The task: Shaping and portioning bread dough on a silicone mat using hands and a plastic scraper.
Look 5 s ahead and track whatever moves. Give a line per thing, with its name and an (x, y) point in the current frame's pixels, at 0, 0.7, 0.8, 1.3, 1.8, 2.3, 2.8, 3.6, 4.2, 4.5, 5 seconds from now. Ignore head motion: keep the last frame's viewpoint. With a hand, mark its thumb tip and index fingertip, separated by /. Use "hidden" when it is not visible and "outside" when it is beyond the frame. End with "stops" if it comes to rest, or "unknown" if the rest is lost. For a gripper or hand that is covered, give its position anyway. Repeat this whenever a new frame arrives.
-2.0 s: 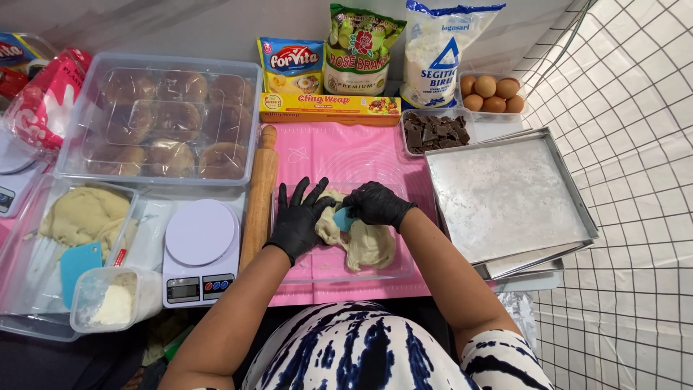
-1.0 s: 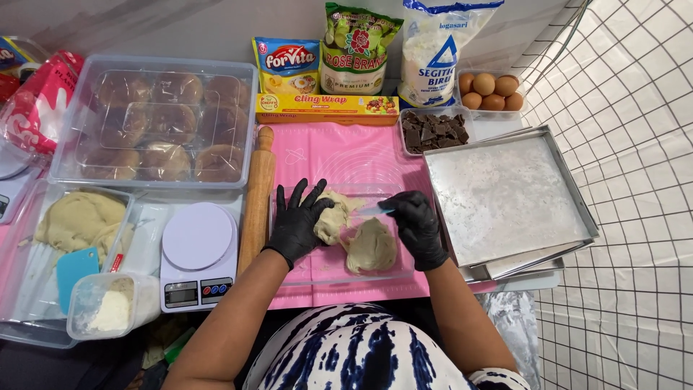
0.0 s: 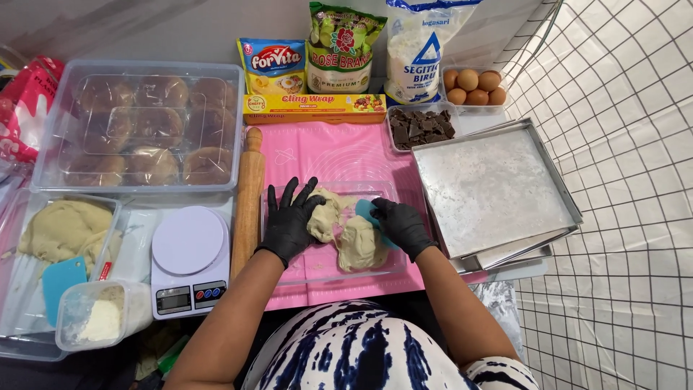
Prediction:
blue plastic dough scraper: (368, 213) (380, 209) (398, 193) (377, 212) (361, 216) (367, 224) (353, 219) (366, 215) (391, 197) (405, 181) (435, 196)
smooth portion of bread dough: (361, 244) (360, 247) (360, 247) (360, 238) (349, 241) (339, 249) (346, 247) (361, 241) (378, 229) (390, 217) (419, 237)
rough lump of bread dough: (325, 214) (324, 212) (323, 212) (324, 210) (324, 207) (324, 208) (324, 208) (324, 209) (317, 206) (324, 212) (310, 210)
left hand: (319, 240)/(324, 202) (321, 237)/(324, 198) (320, 236)/(322, 198) (320, 233)/(321, 195) (315, 231)/(319, 194) (313, 230)/(320, 194) (326, 236)/(321, 192) (325, 233)/(320, 191) (334, 223)/(311, 182) (345, 234)/(322, 195) (278, 233)/(258, 217)
right hand: (378, 213)/(377, 202) (396, 211)/(392, 205) (412, 195)/(412, 191) (385, 212)/(384, 202) (371, 219)/(370, 209) (382, 212)/(383, 206) (342, 246)/(343, 213) (361, 241)/(375, 231) (392, 217)/(404, 212) (413, 201)/(421, 194) (453, 219)/(450, 212)

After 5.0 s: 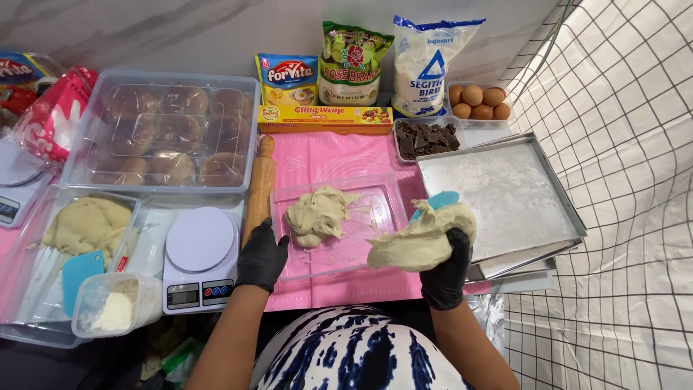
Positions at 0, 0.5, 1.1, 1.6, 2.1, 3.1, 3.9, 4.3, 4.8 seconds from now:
blue plastic dough scraper: (439, 203) (441, 220) (426, 219) (401, 224) (402, 221) (339, 235) (362, 171) (360, 180) (360, 180)
clear rectangular plastic container: (341, 227) (346, 237) (207, 161) (126, 120) (117, 119) stops
smooth portion of bread dough: (422, 241) (426, 258) (415, 257) (392, 260) (392, 252) (333, 245) (335, 247) (329, 246) (340, 221)
rough lump of bread dough: (318, 216) (321, 224) (186, 171) (114, 142) (105, 137) (99, 137) stops
left hand: (286, 236)/(268, 220) (290, 235)/(278, 227) (163, 227)/(147, 228) (115, 180)/(103, 179) (91, 159)/(58, 166) (332, 252)/(316, 225) (336, 258)/(319, 228) (343, 264)/(328, 231) (330, 213)/(321, 205)
right hand: (456, 224)/(453, 218) (456, 240)/(450, 232) (443, 242)/(432, 226) (411, 245)/(409, 233) (409, 241)/(410, 230) (352, 236)/(352, 209) (355, 177)/(379, 161) (323, 274)/(324, 220) (341, 216)/(344, 197)

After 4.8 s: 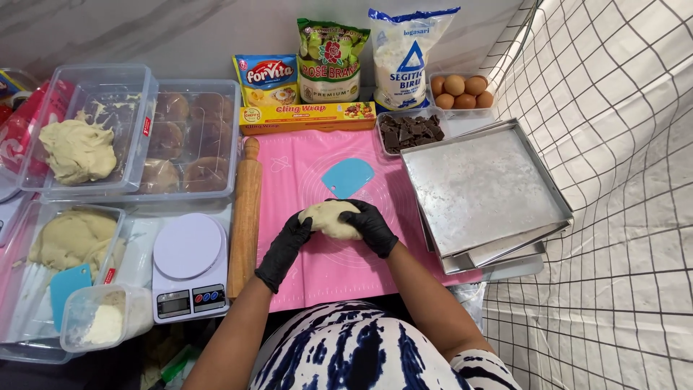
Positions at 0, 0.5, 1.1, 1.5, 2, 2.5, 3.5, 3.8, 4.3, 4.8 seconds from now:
smooth portion of bread dough: (330, 220) (338, 226) (351, 244) (347, 250) (339, 255) (337, 226) (335, 237) (335, 250) (332, 237) (339, 231)
left hand: (319, 212)/(311, 205) (338, 245)/(325, 205) (354, 251)/(340, 226) (342, 251)/(333, 238) (337, 234)/(332, 236) (325, 195)/(324, 215) (328, 221)/(323, 205) (335, 229)/(329, 222) (328, 205)/(320, 222) (322, 204)/(317, 219)
right hand: (331, 214)/(334, 195) (345, 267)/(340, 231) (392, 201)/(414, 177) (377, 206)/(380, 188) (339, 244)/(342, 233) (344, 206)/(347, 211) (345, 219)/(341, 200) (336, 232)/(333, 214) (332, 212)/(343, 220) (341, 211)/(344, 207)

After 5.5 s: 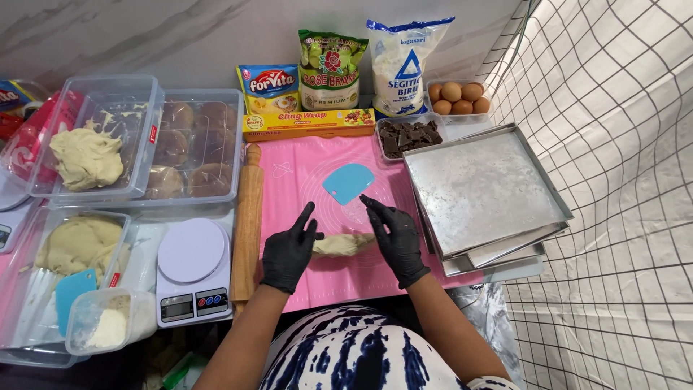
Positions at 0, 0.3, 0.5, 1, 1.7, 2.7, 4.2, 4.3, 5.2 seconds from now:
smooth portion of bread dough: (341, 245) (336, 246) (335, 254) (335, 235) (333, 251) (332, 274) (341, 236) (341, 238) (334, 272)
left hand: (314, 228)/(314, 204) (331, 231)/(322, 201) (331, 237)/(331, 212) (326, 211)/(310, 184) (334, 241)/(325, 207) (326, 285)/(321, 256) (337, 201)/(325, 175) (340, 208)/(324, 181) (331, 283)/(333, 247)
right hand: (368, 217)/(362, 202) (340, 234)/(333, 220) (338, 251)/(330, 225) (335, 216)/(334, 192) (336, 248)/(334, 214) (356, 282)/(343, 259) (335, 197)/(334, 176) (338, 202)/(336, 180) (343, 293)/(340, 255)

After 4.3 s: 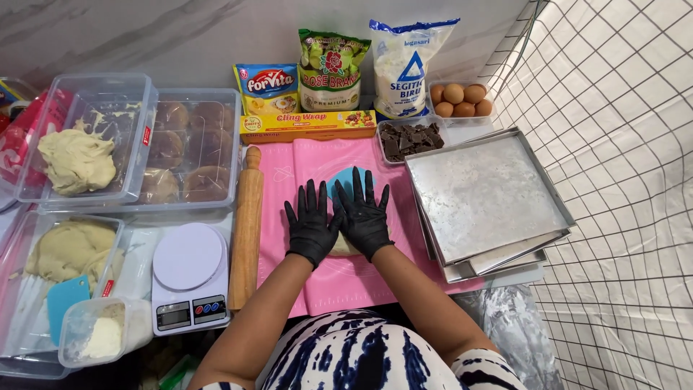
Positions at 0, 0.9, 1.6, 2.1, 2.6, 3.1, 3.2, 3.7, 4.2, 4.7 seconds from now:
smooth portion of bread dough: (342, 244) (336, 281) (340, 296) (343, 315) (336, 236) (340, 242) (338, 242) (343, 256) (348, 288) (348, 288)
left hand: (340, 211)/(323, 183) (331, 288)/(334, 251) (316, 296)/(325, 269) (318, 320)/(317, 289) (315, 244)/(317, 215) (310, 200)/(300, 170) (313, 207)/(303, 174) (286, 245)/(280, 221) (278, 233)/(277, 211) (389, 272)/(386, 245)
right hand: (338, 205)/(336, 182) (344, 300)/(341, 261) (365, 305)/(351, 275) (374, 318)/(358, 287) (358, 240)/(350, 219) (360, 191)/(358, 168) (336, 188)/(340, 161) (298, 260)/(307, 213) (344, 271)/(330, 236) (434, 182)/(408, 153)

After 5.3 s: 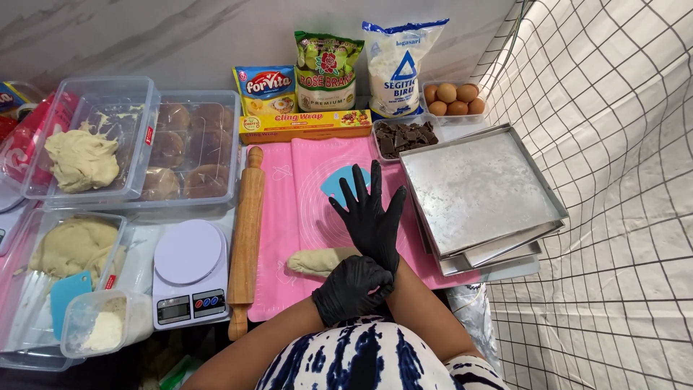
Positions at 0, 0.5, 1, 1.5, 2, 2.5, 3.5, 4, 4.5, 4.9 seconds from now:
smooth portion of bread dough: (329, 261) (329, 261) (329, 261) (329, 261) (329, 261) (329, 261) (334, 253) (334, 276) (336, 283) (332, 293)
left hand: (394, 288)/(392, 273) (243, 186)/(257, 166) (242, 184)/(252, 156) (321, 175)/(287, 140) (350, 190)/(312, 145) (279, 184)/(313, 148) (339, 272)/(336, 234) (324, 289)/(332, 265) (327, 298)/(329, 272) (313, 313)/(326, 280)
right hand: (405, 187)/(377, 162) (295, 267)/(297, 239) (293, 281)/(286, 272) (302, 256)/(305, 234) (293, 267)/(292, 254) (300, 268)/(299, 255) (333, 262)/(333, 229) (345, 300)/(339, 267) (346, 305)/(341, 261) (359, 303)/(336, 280)

